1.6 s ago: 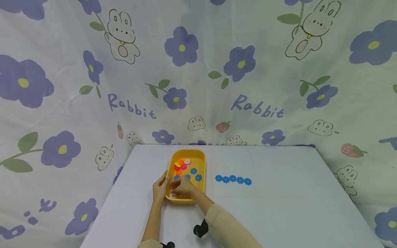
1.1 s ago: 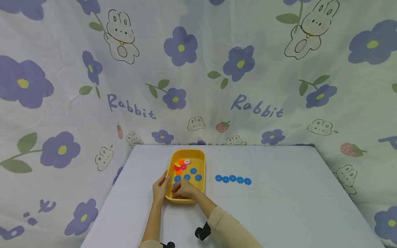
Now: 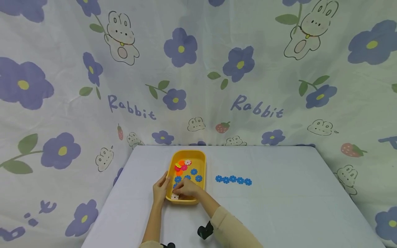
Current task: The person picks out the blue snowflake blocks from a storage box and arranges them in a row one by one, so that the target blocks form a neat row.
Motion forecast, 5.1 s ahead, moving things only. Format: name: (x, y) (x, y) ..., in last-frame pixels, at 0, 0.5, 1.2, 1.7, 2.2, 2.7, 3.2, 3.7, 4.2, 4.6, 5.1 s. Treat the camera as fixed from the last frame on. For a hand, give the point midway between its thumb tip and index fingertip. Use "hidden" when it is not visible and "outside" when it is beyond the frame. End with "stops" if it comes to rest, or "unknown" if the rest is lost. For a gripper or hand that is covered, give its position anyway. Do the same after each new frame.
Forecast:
white snowflake block: (175, 196) (181, 179) (194, 173) (179, 195) stops
blue snowflake block: (176, 186) (176, 186) (176, 186) (176, 186) (176, 186) (171, 194) (173, 195) (171, 195) (170, 196) (171, 192) (174, 188)
blue snowflake block: (187, 178) (187, 178) (187, 178) (187, 178) (181, 179) (174, 180) (179, 180) stops
right hand: (168, 196) (179, 179) (193, 173) (175, 193) (177, 181) (165, 190) (167, 195) (165, 196) (167, 195) (164, 198) (172, 187)

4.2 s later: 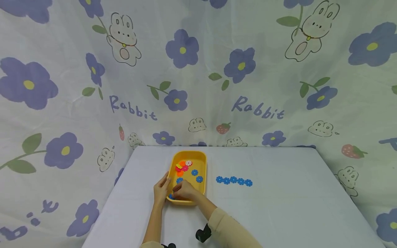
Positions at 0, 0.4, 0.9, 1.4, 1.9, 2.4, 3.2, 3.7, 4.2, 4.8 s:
blue snowflake block: (171, 196) (173, 193) (176, 188) (186, 172) (220, 172) (255, 180) (259, 183) stops
right hand: (167, 196) (165, 199) (172, 187) (186, 171) (220, 172) (257, 180) (261, 184) stops

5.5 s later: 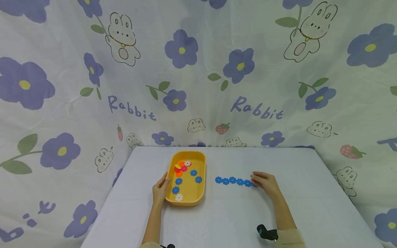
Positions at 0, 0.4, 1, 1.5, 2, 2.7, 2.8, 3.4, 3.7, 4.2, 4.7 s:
blue snowflake block: (176, 190) (176, 190) (176, 190) (172, 191) (176, 185) (181, 176) (182, 174) (193, 169) (210, 168) (235, 166) (256, 172)
right hand: (251, 176) (211, 168) (174, 178) (168, 185) (163, 191) (179, 176) (179, 174) (192, 168) (210, 167) (236, 167) (258, 174)

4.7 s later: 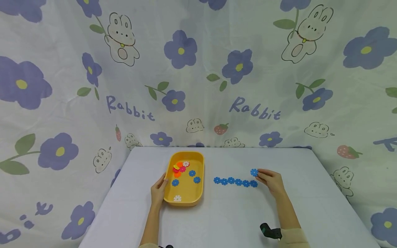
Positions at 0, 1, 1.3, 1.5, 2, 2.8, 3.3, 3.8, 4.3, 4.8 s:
blue snowflake block: (254, 172) (265, 184) (264, 184) stops
right hand: (257, 174) (268, 185) (267, 185) (266, 185) (265, 185) (265, 185) (264, 184) (266, 182) (235, 176) (186, 175)

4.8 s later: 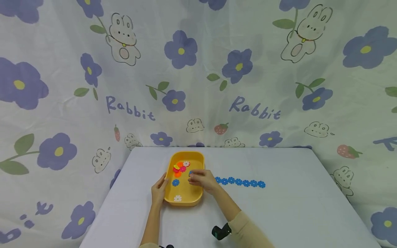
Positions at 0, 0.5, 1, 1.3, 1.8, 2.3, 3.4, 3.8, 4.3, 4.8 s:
blue snowflake block: (176, 183) (176, 183) (176, 183) (176, 183) (176, 183) (176, 183) (172, 183) (170, 183) (182, 172) (192, 168)
right hand: (187, 175) (171, 187) (165, 187) (167, 185) (165, 187) (175, 177) (165, 181) (167, 181) (181, 172) (191, 168)

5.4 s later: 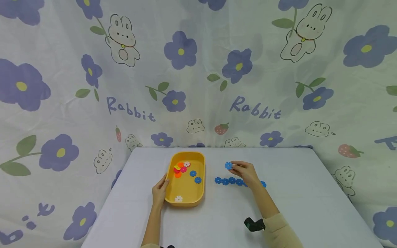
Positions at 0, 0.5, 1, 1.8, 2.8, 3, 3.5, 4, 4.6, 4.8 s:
blue snowflake block: (229, 166) (259, 169) (279, 180) (273, 185) stops
right hand: (230, 165) (260, 170) (281, 182) (277, 186) (273, 186) (273, 185) (277, 185) (236, 169) (186, 168) (189, 170)

